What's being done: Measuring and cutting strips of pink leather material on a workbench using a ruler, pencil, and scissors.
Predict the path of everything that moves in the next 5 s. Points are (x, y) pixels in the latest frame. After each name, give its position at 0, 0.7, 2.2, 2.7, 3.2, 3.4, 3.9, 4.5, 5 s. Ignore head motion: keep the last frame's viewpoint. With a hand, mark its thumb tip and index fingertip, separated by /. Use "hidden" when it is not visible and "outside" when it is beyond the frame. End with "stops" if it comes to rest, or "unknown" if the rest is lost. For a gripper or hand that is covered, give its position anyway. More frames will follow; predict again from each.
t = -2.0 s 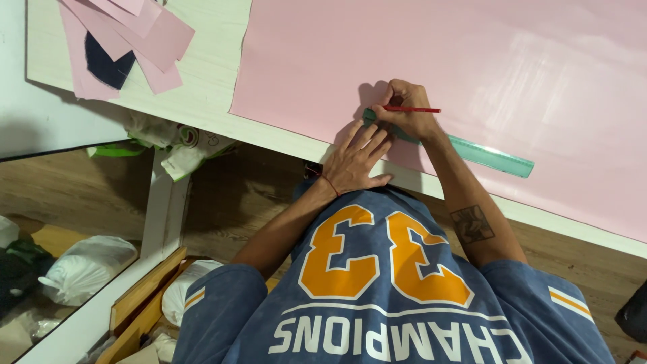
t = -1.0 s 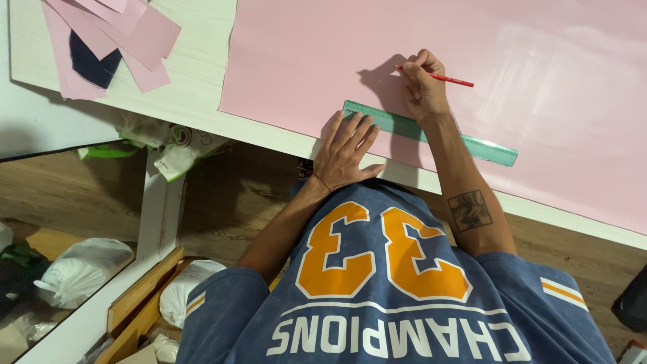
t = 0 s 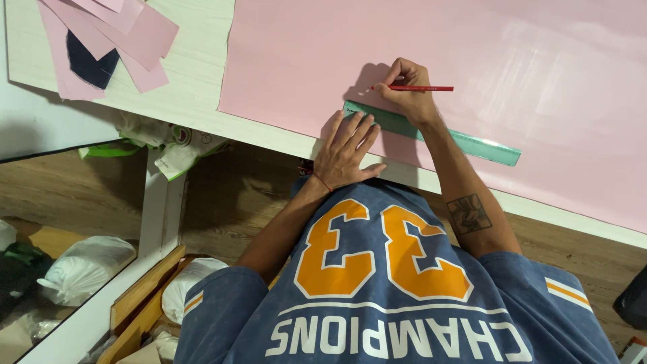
green transparent ruler: (433, 133) (433, 132) (438, 131) (437, 131) (436, 131) (436, 130) (436, 128) (437, 139) (469, 165)
red pencil: (412, 88) (412, 87) (394, 98) (394, 98) (396, 96) (396, 98) (394, 94) (463, 102) (483, 221)
left hand: (384, 165)/(377, 127) (384, 165)/(377, 126) (388, 163)/(377, 130) (387, 164)/(377, 130) (388, 160)/(377, 132) (388, 159)/(377, 132) (389, 159)/(377, 131) (384, 166)/(380, 135) (373, 174)/(379, 168)
right hand: (375, 88)/(390, 86) (375, 88)/(389, 86) (357, 100)/(371, 99) (357, 100)/(371, 98) (356, 98)/(367, 93) (357, 98)/(369, 94) (355, 96)/(367, 91) (431, 84)/(427, 79) (476, 198)/(471, 187)

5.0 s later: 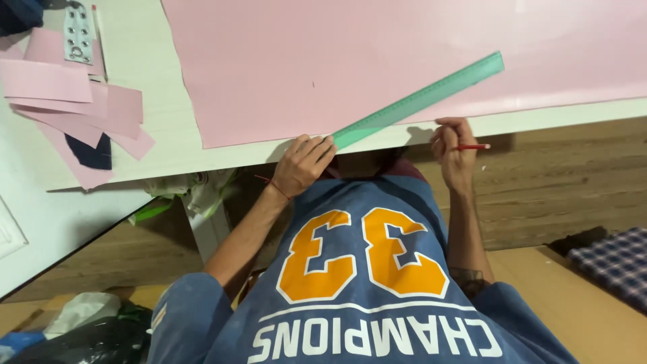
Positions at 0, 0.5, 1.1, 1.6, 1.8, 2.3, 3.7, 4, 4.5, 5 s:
green transparent ruler: (417, 102) (453, 151) (475, 136) (511, 51) (529, 0) outside outside outside outside outside
red pencil: (469, 148) (526, 170) (577, 181) (630, 106) (632, 50) outside outside outside outside outside
left hand: (333, 155)/(337, 147) (366, 161)/(370, 158) (394, 126)/(396, 126) (413, 30)/(416, 29) (430, 13)/outside outside outside outside outside outside
right hand: (450, 128)/(439, 121) (515, 151)/(508, 159) (542, 157)/(572, 158) (592, 77)/(645, 78) (614, 25)/outside outside outside outside outside outside

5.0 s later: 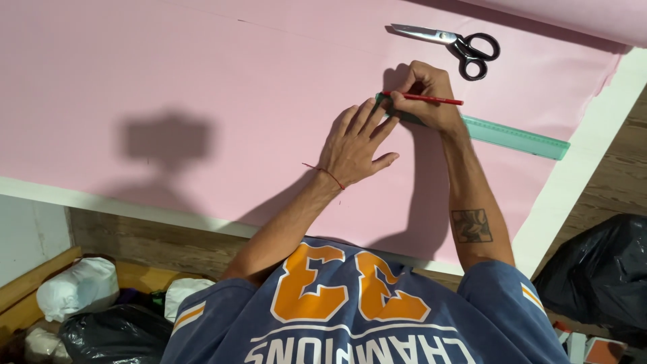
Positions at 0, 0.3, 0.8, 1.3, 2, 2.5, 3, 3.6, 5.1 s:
red pencil: (424, 98) (422, 97) (423, 96) (461, 69) (469, 68) (469, 67) (442, 81) (416, 95) (419, 94)
right hand: (391, 97)/(407, 97) (389, 96)/(406, 95) (389, 96)/(403, 95) (429, 59)/(444, 63) (442, 56)/(456, 63) (441, 55)/(455, 62) (408, 78)/(423, 76) (385, 94)/(399, 93) (387, 93)/(402, 92)

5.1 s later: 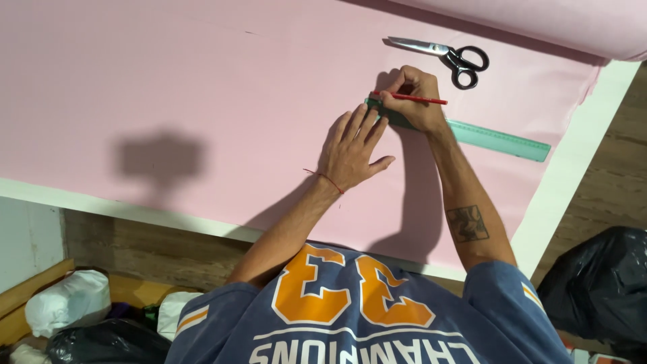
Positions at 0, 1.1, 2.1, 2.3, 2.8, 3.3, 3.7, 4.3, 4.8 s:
green transparent ruler: (457, 130) (368, 130) (377, 129) (378, 129) (395, 131) (456, 138) (462, 133) stops
red pencil: (409, 97) (459, 185) (460, 184) (461, 184) (477, 188) (503, 154) (418, 99) (422, 102) (469, 77)
left hand: (395, 156)/(382, 115) (313, 151)/(297, 116) (317, 148)/(302, 114) (319, 150)/(304, 115) (336, 151)/(325, 116) (391, 166)/(384, 130) (397, 167)/(389, 127) (400, 166)/(393, 126) (399, 166)/(393, 122)
right hand: (379, 97)/(393, 95) (449, 163)/(456, 148) (453, 162)/(462, 146) (453, 163)/(464, 147) (468, 164)/(478, 149) (492, 135)/(491, 131) (381, 104)/(393, 98) (383, 105)/(397, 101) (439, 62)/(453, 69)

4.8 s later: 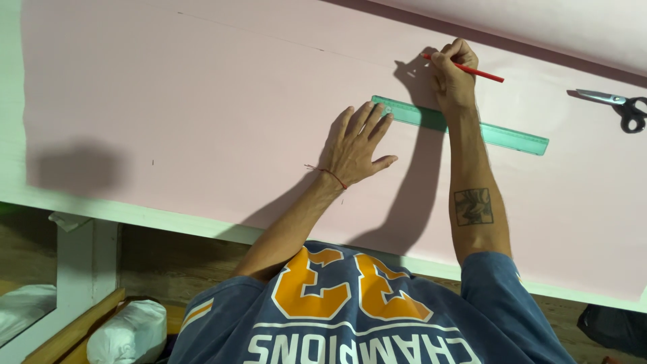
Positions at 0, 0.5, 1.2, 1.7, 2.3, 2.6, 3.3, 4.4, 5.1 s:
green transparent ruler: (460, 125) (458, 126) (458, 127) (460, 125) (457, 126) (456, 124) (458, 124) (352, 152) (365, 136)
red pencil: (463, 68) (464, 71) (458, 76) (416, 94) (413, 94) (412, 94) (428, 84) (428, 201) (431, 197)
left hand: (395, 158)/(389, 114) (396, 157)/(386, 113) (396, 157)/(387, 114) (398, 155)/(385, 115) (397, 155)/(385, 115) (397, 155)/(385, 115) (398, 156)/(386, 115) (305, 172)/(281, 146) (314, 157)/(298, 125)
right hand: (433, 54)/(447, 61) (435, 57)/(450, 65) (423, 69)/(436, 72) (384, 99)/(397, 94) (382, 97)/(394, 94) (381, 96)/(394, 93) (393, 84)/(404, 82) (435, 181)/(429, 160) (448, 177)/(443, 156)

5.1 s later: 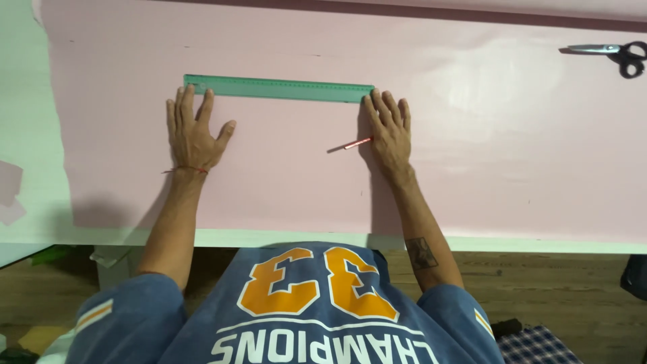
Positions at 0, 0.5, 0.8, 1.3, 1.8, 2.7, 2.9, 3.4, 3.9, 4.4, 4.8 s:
green transparent ruler: (279, 89) (278, 87) (282, 87) (313, 95) (312, 97) (304, 95) (302, 93) (297, 92) (298, 93) (297, 90) (294, 87)
red pencil: (363, 142) (361, 139) (364, 141) (377, 98) (264, 87) (259, 81) (267, 57) (308, 38) (307, 40) (303, 38) (279, 45)
left hand: (237, 121)/(212, 91) (236, 120)/(211, 90) (240, 123)/(214, 88) (256, 146)/(233, 105) (265, 155)/(242, 113) (259, 148)/(238, 110) (258, 149)/(236, 107) (255, 143)/(231, 105) stops
right hand: (376, 119)/(363, 96) (375, 116)/(361, 93) (376, 117)/(366, 95) (357, 75)/(359, 73) (236, 99)/(242, 91) (234, 91)/(239, 85) (236, 58)/(243, 57) (281, 31)/(291, 31) (280, 34)/(289, 33) (276, 33)/(285, 31) (252, 51)/(254, 43)

